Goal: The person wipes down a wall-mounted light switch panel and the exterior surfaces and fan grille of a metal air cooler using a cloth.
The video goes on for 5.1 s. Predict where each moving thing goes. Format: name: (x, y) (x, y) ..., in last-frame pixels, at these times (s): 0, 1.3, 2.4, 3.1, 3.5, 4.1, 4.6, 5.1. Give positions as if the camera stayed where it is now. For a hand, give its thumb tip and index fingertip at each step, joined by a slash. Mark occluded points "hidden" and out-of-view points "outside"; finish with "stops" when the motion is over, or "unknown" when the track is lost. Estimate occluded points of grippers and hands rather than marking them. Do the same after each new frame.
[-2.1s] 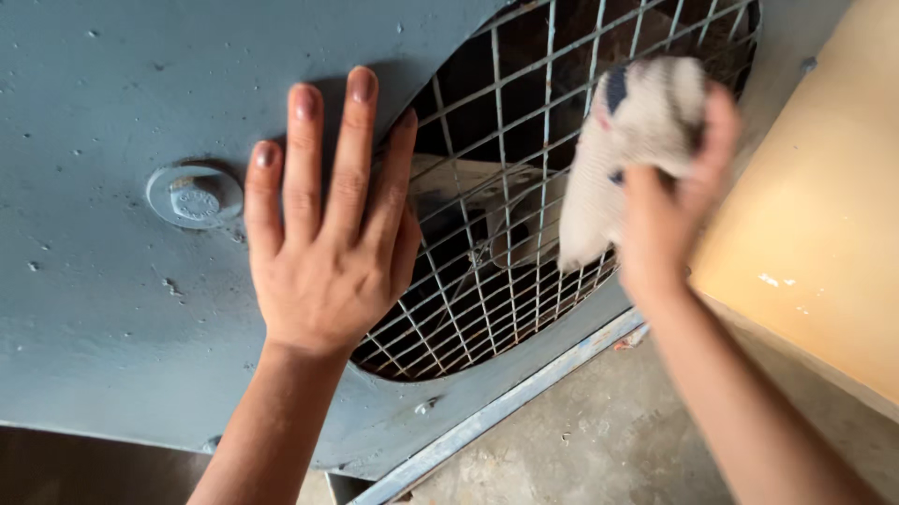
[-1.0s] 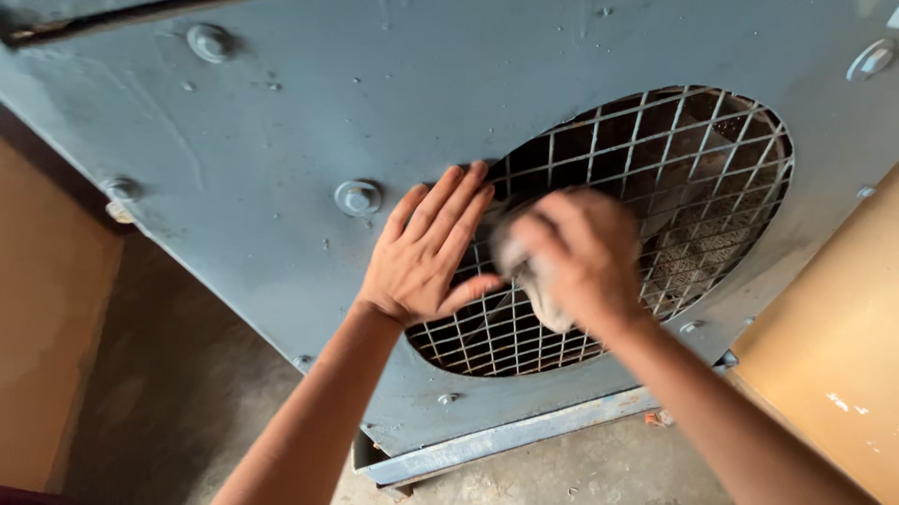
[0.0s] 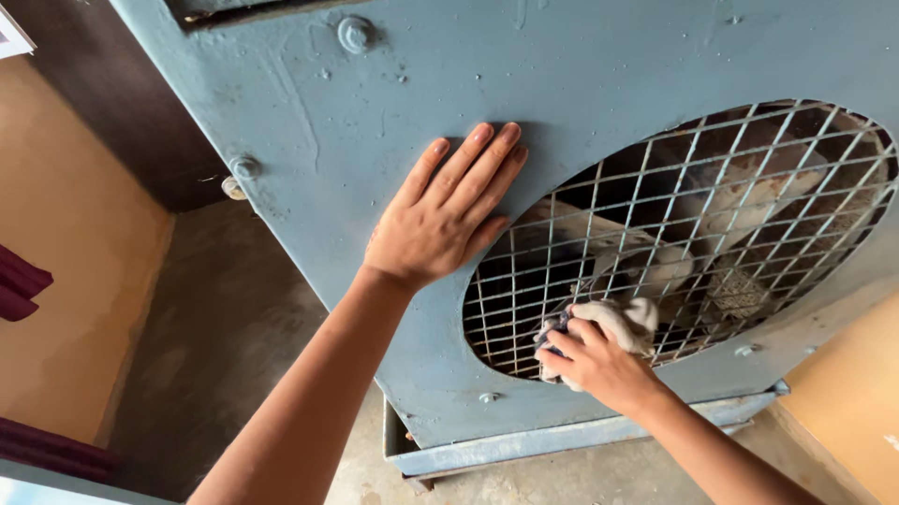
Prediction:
beige cloth with navy and red stripes: (604, 330) (496, 332) (723, 204) (739, 218) (811, 267) (781, 298) (745, 345) (653, 337)
left hand: (507, 219)/(518, 148) (498, 234)/(520, 191) (628, 186)/(657, 132) (620, 215)/(618, 164) (646, 231)/(612, 172) (648, 227)/(614, 171) (643, 228)/(614, 166) (662, 240)/(672, 185)
right hand: (568, 364)/(543, 349) (505, 333)/(499, 317) (696, 217)/(747, 192) (740, 234)/(782, 203) (801, 259)/(858, 245) (787, 304)/(831, 289) (770, 330)/(797, 319) (663, 318)/(685, 319)

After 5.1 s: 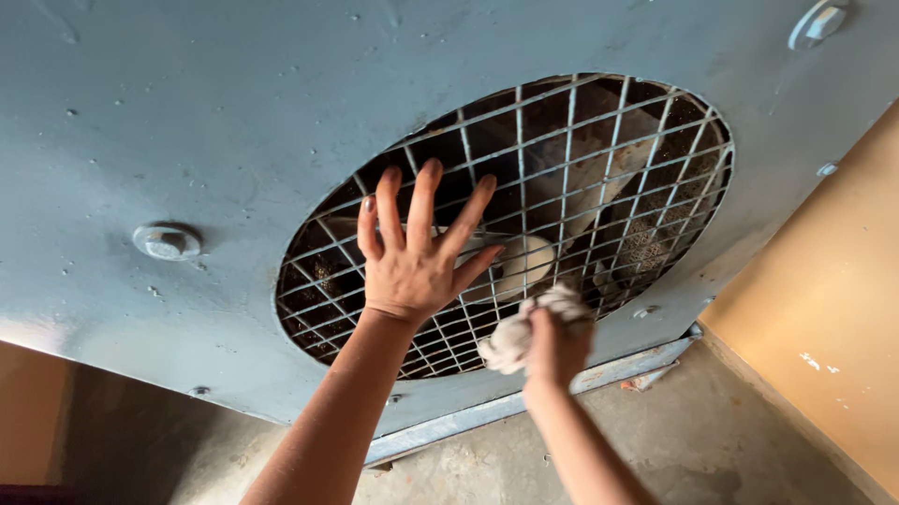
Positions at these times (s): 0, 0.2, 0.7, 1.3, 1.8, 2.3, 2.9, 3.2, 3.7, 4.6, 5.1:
beige cloth with navy and red stripes: (531, 328) (640, 289) (529, 334) (472, 350) (595, 296) (606, 313) (577, 346) (532, 356) (494, 371) (378, 423) (470, 418)
left hand: (497, 241)/(486, 183) (496, 235)/(483, 181) (496, 237)/(485, 179) (497, 244)/(485, 182) (496, 244)/(484, 184) (501, 274)/(518, 226) (497, 280)/(518, 228) (502, 275)/(520, 228) (451, 267)/(488, 235) (316, 313)/(329, 274) (459, 414)/(438, 295)
right hand: (537, 309)/(565, 304) (676, 258)/(670, 266) (602, 283)/(615, 291) (476, 323)/(499, 306) (585, 290)/(619, 282) (597, 302)/(631, 309) (590, 308)/(619, 312) (530, 346)/(559, 345) (479, 368)/(510, 365) (388, 389)/(411, 376) (503, 388)/(502, 354)

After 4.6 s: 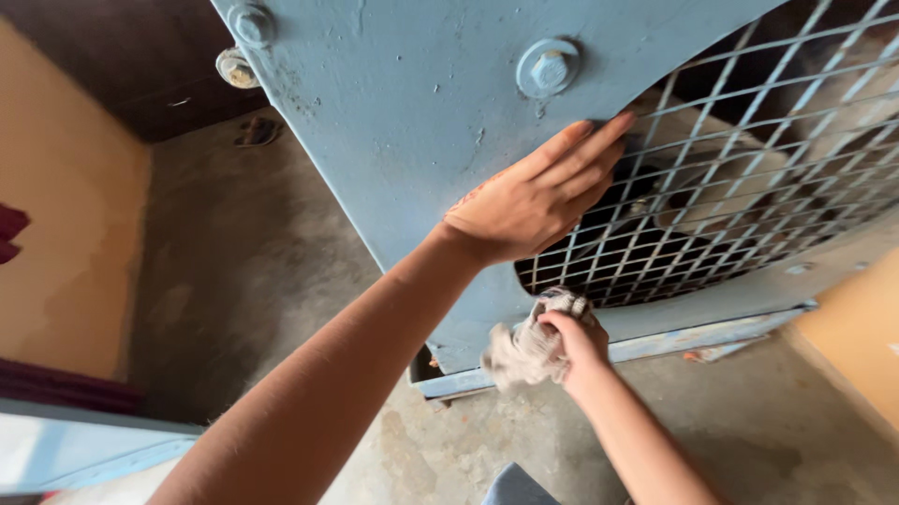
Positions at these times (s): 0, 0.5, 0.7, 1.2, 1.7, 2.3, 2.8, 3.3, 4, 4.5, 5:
beige cloth with navy and red stripes: (534, 344) (713, 330) (809, 297) outside outside outside outside outside outside (828, 278) outside
left hand: (581, 201)/(608, 158) (745, 316)/(686, 202) (835, 246)/(810, 241) outside outside outside outside outside outside outside outside
right hand: (552, 310)/(566, 303) (761, 302)/(722, 276) (860, 271)/outside outside outside outside outside outside outside (866, 243)/(889, 247) outside

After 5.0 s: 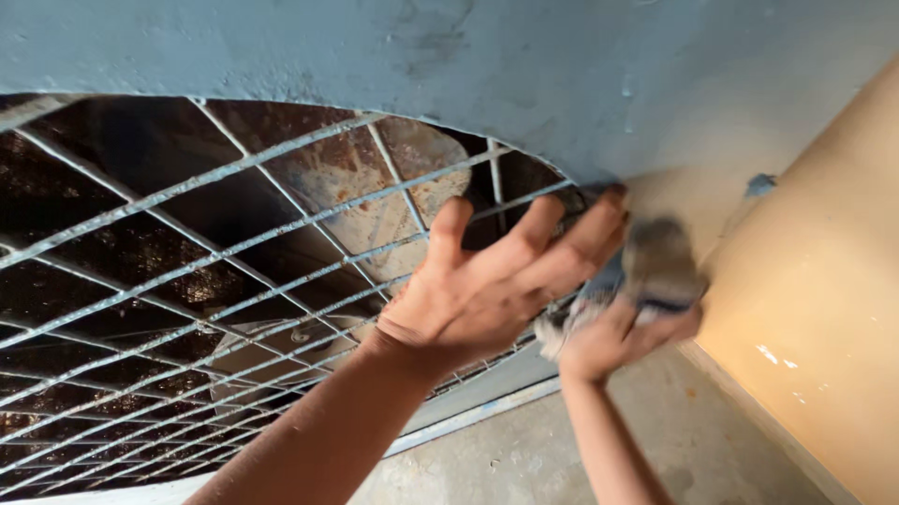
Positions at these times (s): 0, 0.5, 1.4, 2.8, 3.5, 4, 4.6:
beige cloth with navy and red stripes: (639, 276) (668, 293) (566, 365) (587, 384) (541, 414) (501, 446) (459, 418)
left hand: (531, 262)/(612, 213) (555, 264)/(595, 219) (552, 265)/(582, 232) (528, 365)/(535, 338) (524, 461)/(504, 429) (483, 459)/(490, 433) (441, 450)/(435, 444)
right hand: (631, 287)/(697, 283) (607, 291)/(657, 285) (552, 348)/(586, 332) (563, 385)/(577, 370) (563, 404)/(546, 393) (500, 444)/(515, 422) (454, 419)/(471, 417)

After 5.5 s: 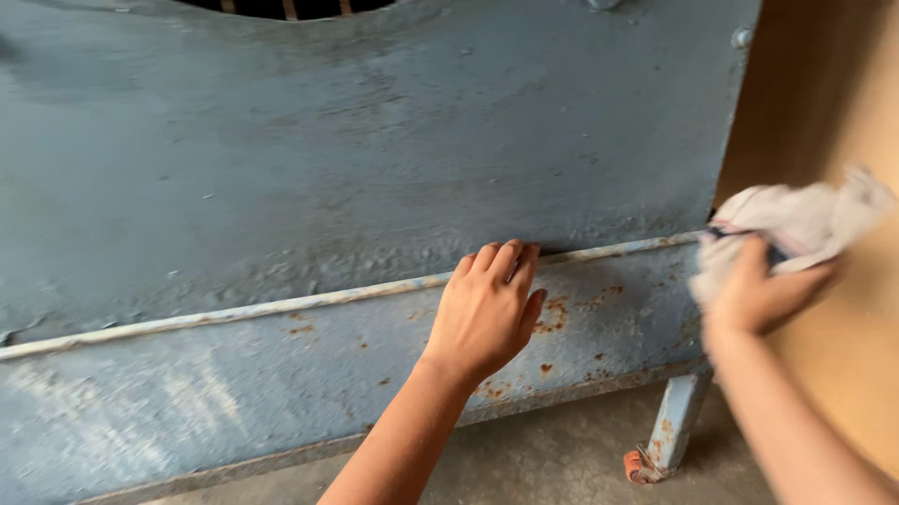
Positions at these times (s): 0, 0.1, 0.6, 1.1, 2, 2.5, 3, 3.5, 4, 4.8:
beige cloth with navy and red stripes: (780, 231) (746, 255) (739, 277) (660, 304) (541, 272) (299, 313) (250, 320) (74, 388) (190, 415) (194, 439)
left hand: (535, 292)/(532, 243) (561, 289)/(546, 254) (563, 242)/(550, 258) (564, 239)/(534, 263) (328, 234)/(317, 286) (216, 197)/(211, 257) outside outside outside outside
right hand: (751, 247)/(812, 242) (710, 258)/(763, 257) (689, 279)/(730, 255) (652, 306)/(671, 285) (467, 292)/(472, 289) (291, 323)/(308, 322) (242, 374)/(227, 317) (63, 429)/(16, 426) (203, 421)/(165, 430) (195, 453)/(165, 459)

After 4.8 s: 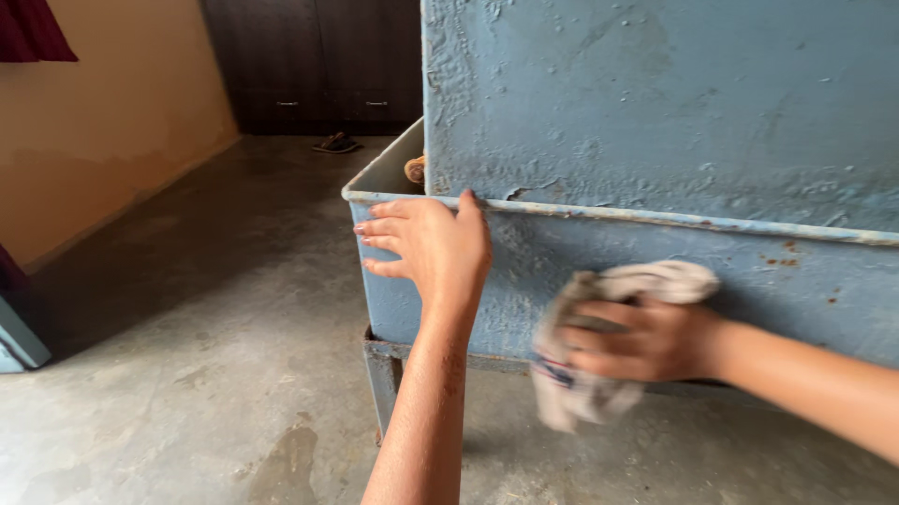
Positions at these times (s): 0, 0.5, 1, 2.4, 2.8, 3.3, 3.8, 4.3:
beige cloth with navy and red stripes: (607, 337) (447, 344) (745, 351) outside outside outside outside (776, 26)
left hand: (467, 196)/(371, 214) (464, 199)/(366, 213) (753, 137)/(703, 133) (782, 148)/(724, 66) outside outside outside (835, 57)/outside
right hand: (598, 349)/(583, 346) (457, 372)/(428, 364) (785, 315)/(782, 258) outside outside outside outside outside

